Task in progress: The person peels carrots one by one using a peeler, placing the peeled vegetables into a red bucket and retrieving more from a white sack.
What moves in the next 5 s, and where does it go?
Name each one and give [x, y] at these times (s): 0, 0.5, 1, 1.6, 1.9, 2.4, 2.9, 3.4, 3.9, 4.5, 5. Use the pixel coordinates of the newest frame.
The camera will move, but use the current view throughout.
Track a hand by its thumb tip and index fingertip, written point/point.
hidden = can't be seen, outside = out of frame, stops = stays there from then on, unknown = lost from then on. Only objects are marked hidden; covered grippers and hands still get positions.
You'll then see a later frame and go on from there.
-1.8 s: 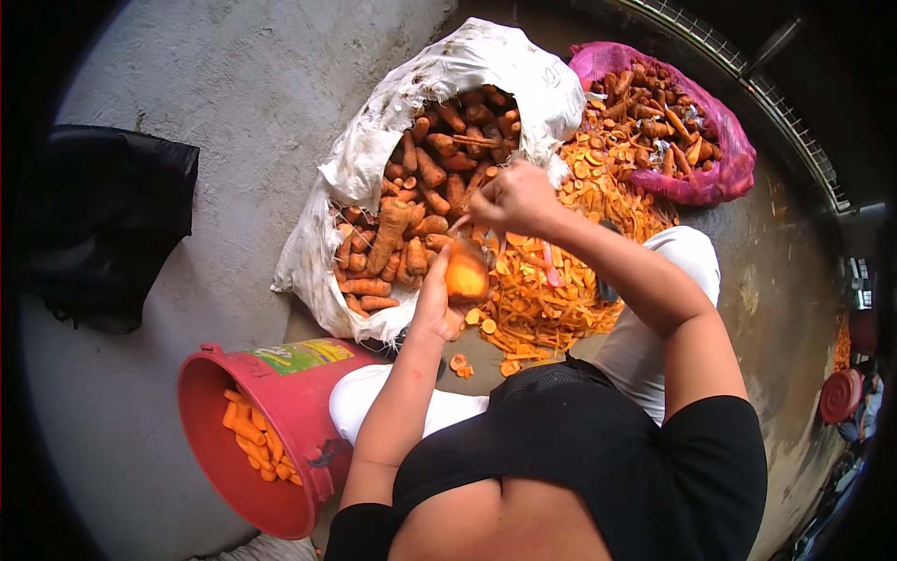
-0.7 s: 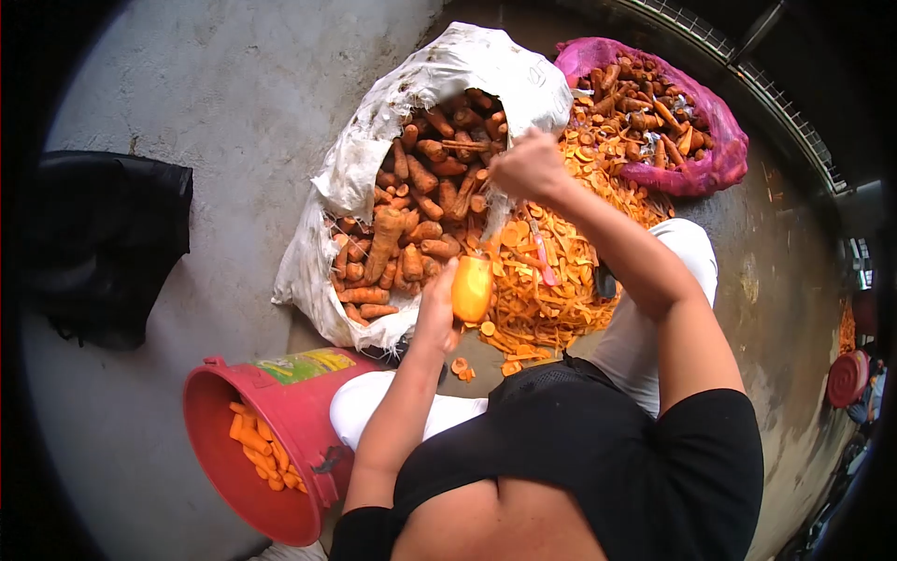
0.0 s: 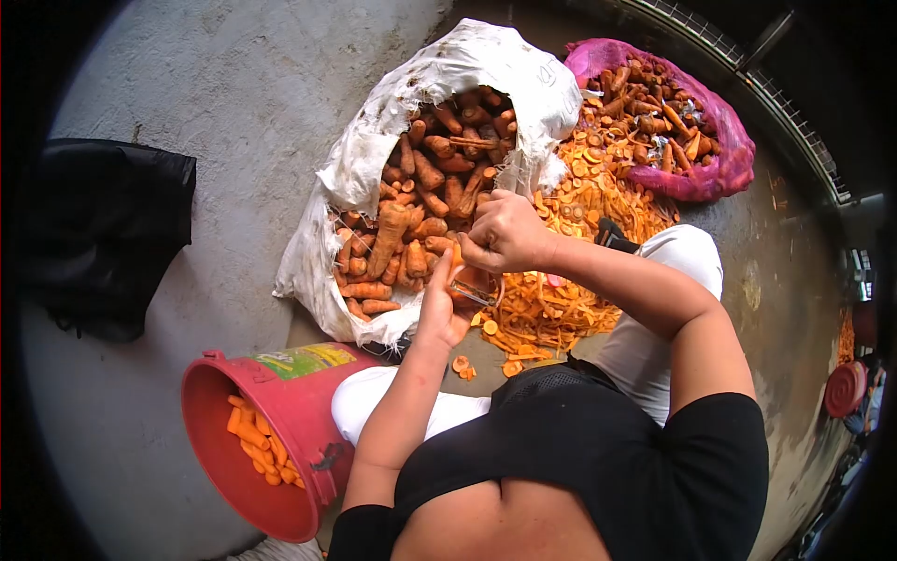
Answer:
white Y-shaped peeler: [476, 278] [483, 208] [472, 279] [470, 281] [497, 202] [467, 278] [503, 191] [473, 280] [470, 271] [486, 216] [480, 239]
right hand: [466, 238]/[490, 247] [484, 160]/[493, 188] [468, 236]/[496, 245] [461, 238]/[485, 251] [498, 169]/[520, 188] [461, 241]/[482, 250] [510, 156]/[529, 178] [465, 235]/[491, 248] [465, 229]/[487, 244] [489, 178]/[508, 205] [480, 199]/[502, 216]

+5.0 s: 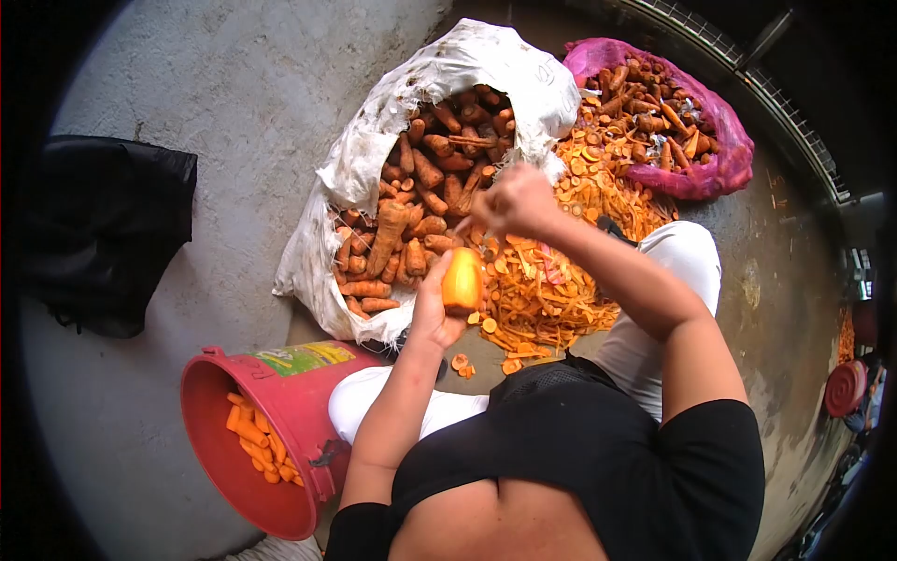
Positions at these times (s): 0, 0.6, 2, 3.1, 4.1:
thick peeled carrot: [462, 280] [463, 282] [452, 276] [465, 293] [468, 298]
white Y-shaped peeler: [478, 234] [469, 275] [497, 218] [475, 259] [502, 205]
left hand: [445, 251]/[472, 256] [444, 249]/[465, 250] [422, 243]/[464, 252] [445, 261]/[479, 262] [449, 264]/[489, 263]
right hand: [477, 194]/[500, 212] [463, 238]/[487, 250] [504, 182]/[515, 204] [475, 215]/[497, 228] [512, 168]/[532, 188]

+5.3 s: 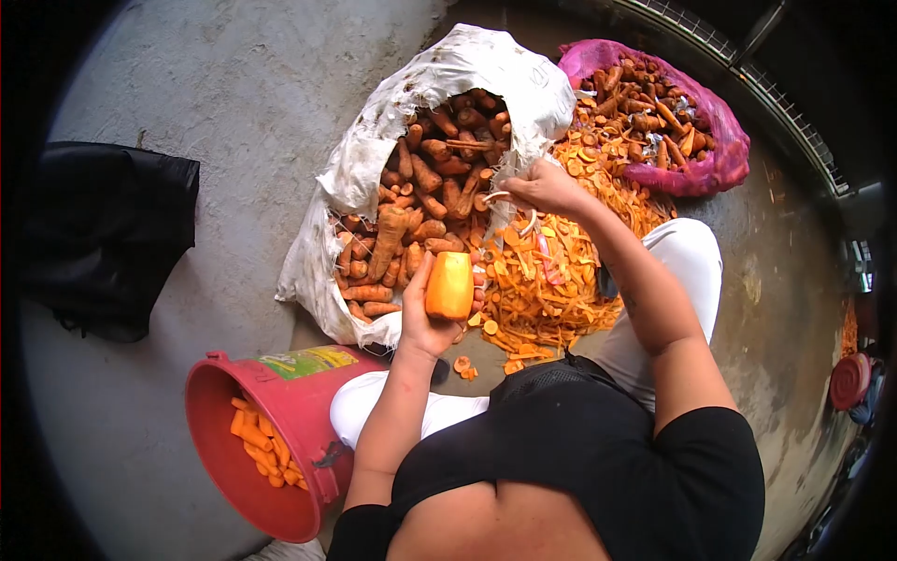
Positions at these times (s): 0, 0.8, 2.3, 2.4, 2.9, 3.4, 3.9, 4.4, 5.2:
thick peeled carrot: [450, 286] [443, 254] [454, 290] [451, 302] [425, 307] [429, 308] [424, 306] [428, 307] [425, 318]
white Y-shaped peeler: [512, 210] [552, 233] hidden hidden hidden [564, 252] stops
pink-handled knife: [545, 258] [545, 258] [493, 243] [488, 254] [476, 267] [475, 274] [472, 271] [468, 272] [451, 276]
left hand: [425, 252]/[471, 252] [415, 235]/[431, 238] [466, 313]/[468, 281] [468, 325]/[461, 289] [435, 325]/[410, 299] [423, 324]/[410, 309] [419, 325]/[405, 307] [425, 324]/[408, 306] [445, 333]/[421, 306]
right hand: [499, 180]/[524, 208] [540, 236]/[562, 239] [489, 271]/[482, 277] [480, 287]/[470, 285] [467, 317]/[469, 314] [462, 323]/[473, 326] [461, 324]/[468, 320] [461, 326]/[474, 322] [456, 326]/[475, 322]

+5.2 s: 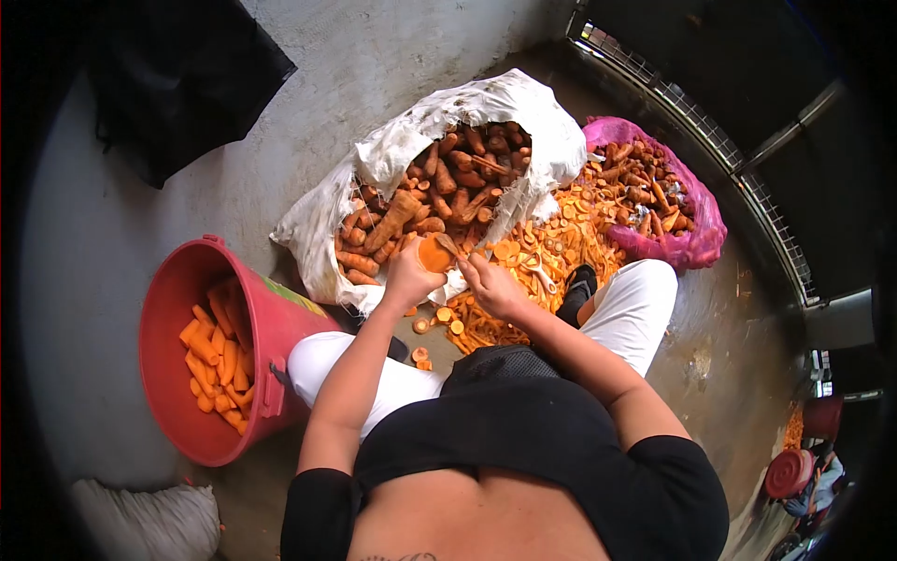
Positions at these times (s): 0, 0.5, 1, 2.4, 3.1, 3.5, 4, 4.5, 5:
thick peeled carrot: [435, 255] [434, 255] [431, 266] [451, 244] [436, 245] [431, 243] [434, 247] [437, 252] [442, 254]
pink-handled knife: [453, 248] [457, 250] [453, 253] [486, 232] [475, 249] [449, 248] [449, 249] [464, 248] [466, 269]
left hand: [447, 272]/[434, 245] [447, 276]/[442, 255] [432, 295]/[445, 280] [463, 259]/[441, 231] [450, 264]/[439, 242] [444, 256]/[428, 231] [445, 258]/[428, 235] [451, 269]/[439, 244] [458, 273]/[451, 241]
right hand: [461, 263]/[473, 272] [459, 261]/[470, 269] [459, 269]/[473, 270] [493, 240]/[488, 258] [480, 253]/[483, 269] [460, 262]/[469, 271] [461, 263]/[472, 271] [474, 256]/[480, 261] [481, 279]/[496, 278]

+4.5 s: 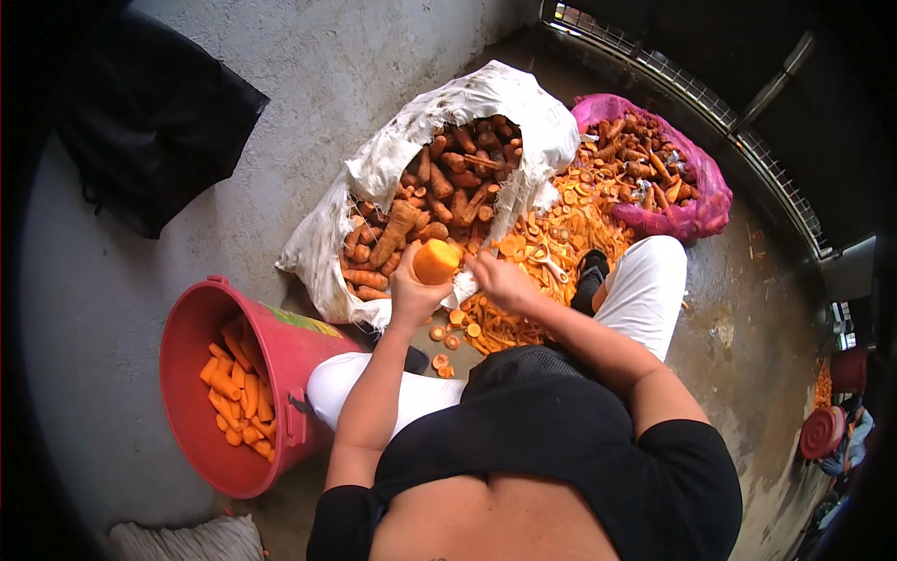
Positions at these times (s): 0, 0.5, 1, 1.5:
pink-handled knife: [464, 254] [466, 277] stops
left hand: [452, 278]/[437, 254] [459, 281]/[447, 250] [458, 288]/[447, 259] [452, 309]/[460, 280]
right hand: [475, 260]/[482, 264] [483, 285]/[500, 281] [472, 277]/[491, 273] [474, 278]/[490, 273]

